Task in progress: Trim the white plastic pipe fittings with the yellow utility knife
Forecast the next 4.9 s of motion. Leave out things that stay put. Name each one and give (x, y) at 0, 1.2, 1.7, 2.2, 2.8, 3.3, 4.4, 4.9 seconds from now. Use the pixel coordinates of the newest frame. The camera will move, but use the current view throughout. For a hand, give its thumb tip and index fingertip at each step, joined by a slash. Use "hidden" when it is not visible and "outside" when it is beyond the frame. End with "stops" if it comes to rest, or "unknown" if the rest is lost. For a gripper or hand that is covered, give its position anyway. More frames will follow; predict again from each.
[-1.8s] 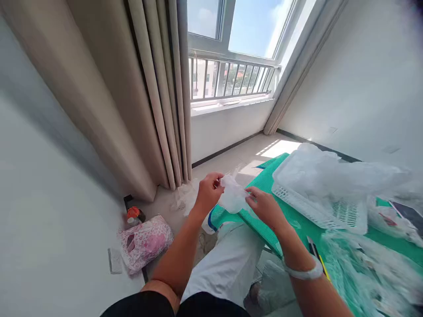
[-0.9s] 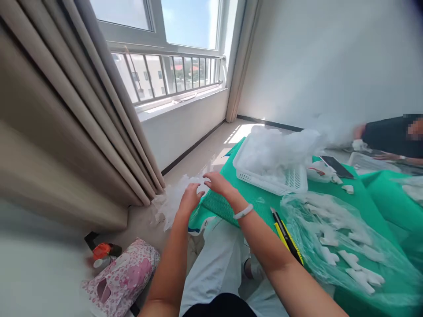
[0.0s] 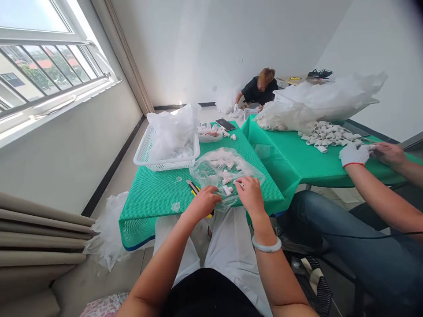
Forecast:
white plastic pipe fitting: (241, 186) (190, 193) (193, 196) (192, 196) (186, 193) (187, 194) (180, 191) (183, 193)
left hand: (215, 200)/(224, 203) (194, 196)/(192, 193) (197, 197)/(196, 196) (192, 196)/(195, 196) (191, 196)/(189, 192) (191, 198)/(190, 192) (178, 192)/(182, 188) (182, 193)/(185, 192)
right hand: (236, 184)/(233, 183) (199, 192)/(196, 194) (199, 194)/(198, 196) (194, 197)/(190, 197) (205, 188)/(201, 189) (202, 192)/(200, 195) (186, 191)/(186, 195) (184, 196)/(181, 198)

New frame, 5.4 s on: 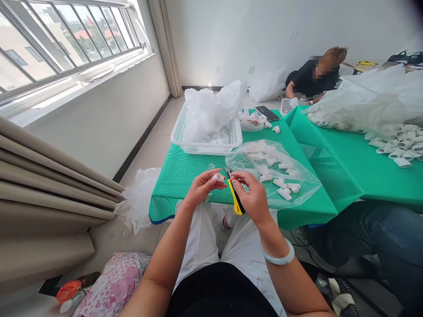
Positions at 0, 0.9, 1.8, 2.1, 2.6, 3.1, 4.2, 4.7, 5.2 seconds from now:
yellow and black utility knife: (235, 194) (234, 190) (241, 196) (242, 202) (230, 211) (243, 206) (230, 195) stops
left hand: (217, 180)/(221, 173) (215, 180)/(221, 178) (213, 182)/(220, 180) (216, 180)/(219, 182) (223, 183)/(224, 183) (220, 176)/(223, 171) (219, 176)/(225, 176) stops
right hand: (234, 179)/(230, 177) (230, 184)/(229, 178) (232, 186)/(233, 183) (234, 188)/(231, 185) (218, 189)/(219, 191) (237, 182)/(234, 186) (221, 186)/(224, 193) (220, 186)/(222, 194) unknown

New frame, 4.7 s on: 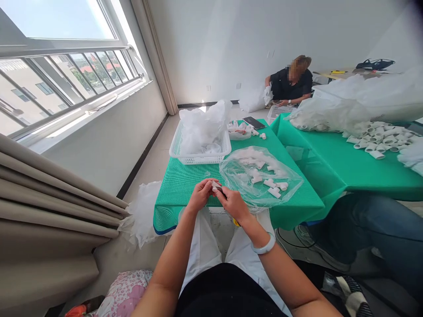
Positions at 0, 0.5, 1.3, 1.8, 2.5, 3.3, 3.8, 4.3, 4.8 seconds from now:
yellow and black utility knife: (225, 198) (225, 196) (225, 193) (226, 194) (236, 209) (230, 195) stops
left hand: (212, 181)/(218, 182) (214, 183)/(219, 183) (215, 186)/(222, 185) (213, 184)/(221, 185) (214, 187)/(218, 179) (218, 189)/(220, 184) stops

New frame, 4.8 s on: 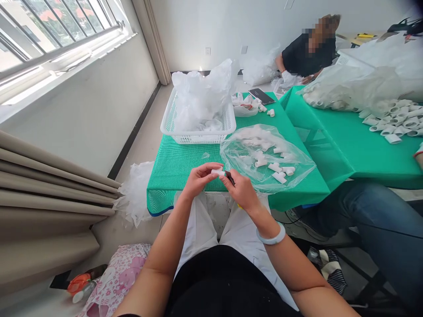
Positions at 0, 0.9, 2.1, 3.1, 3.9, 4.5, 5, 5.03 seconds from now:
yellow and black utility knife: (231, 180) (229, 179) (234, 181) (230, 179) (229, 181) (240, 186) (236, 181) (236, 181)
left hand: (218, 175)/(219, 168) (222, 178)/(222, 171) (222, 178)/(228, 175) (220, 178)/(222, 171) (221, 178)/(222, 172) (216, 170)/(218, 162) (216, 174)/(216, 166) (216, 175)/(216, 168)
right hand: (220, 176)/(229, 184) (219, 176)/(227, 184) (224, 179)/(232, 187) (221, 176)/(228, 185) (223, 177)/(227, 186) (222, 161)/(227, 167) (225, 160)/(219, 163) (225, 162)/(219, 162)

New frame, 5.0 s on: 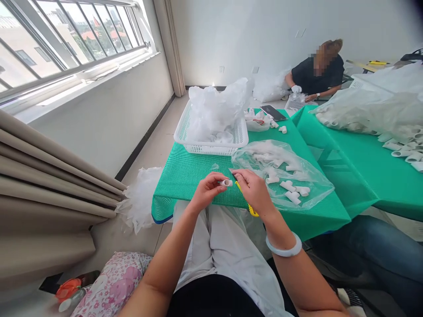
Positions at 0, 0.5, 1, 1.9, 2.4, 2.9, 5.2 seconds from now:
small translucent plastic bag: hidden hidden hidden (214, 134) (233, 166) (224, 193) (231, 187)
left hand: (227, 187)/(227, 180) (227, 187)/(226, 183) (229, 180)/(230, 172) (214, 128)/(207, 129) (220, 164)/(220, 165) (221, 195)/(215, 197) (222, 185)/(226, 182)
right hand: (237, 174)/(230, 174) (230, 177)/(225, 168) (227, 169)/(220, 166) (226, 136)/(222, 138) (252, 157)/(248, 161) (244, 187)/(239, 170) (222, 187)/(225, 167)

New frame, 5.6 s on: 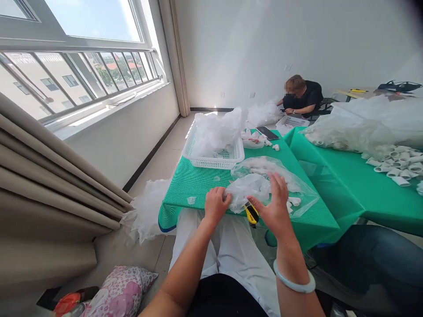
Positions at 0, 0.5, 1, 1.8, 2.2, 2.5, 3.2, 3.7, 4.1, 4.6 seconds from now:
white plastic pipe fitting: hidden hidden hidden hidden (291, 201) (282, 201) (228, 190) (230, 191) (227, 193) (230, 191)
small translucent plastic bag: (246, 191) (198, 216) (149, 196) hidden hidden hidden hidden hidden hidden hidden
left hand: (229, 194)/(228, 193) (178, 215)/(179, 213) (138, 197)/(131, 185) (199, 188)/(202, 183) (271, 210)/(276, 205) (269, 204)/(272, 202) (228, 185)/(229, 188) (228, 188)/(230, 190) (227, 195)/(233, 190) (229, 194)/(233, 189)
right hand: (250, 193)/(265, 174) (249, 191)/(247, 182) (154, 183)/(150, 183) (206, 188)/(201, 187) (286, 200)/(282, 196) (279, 202)/(273, 197) (228, 192)/(227, 189) (230, 193)/(229, 191) stops

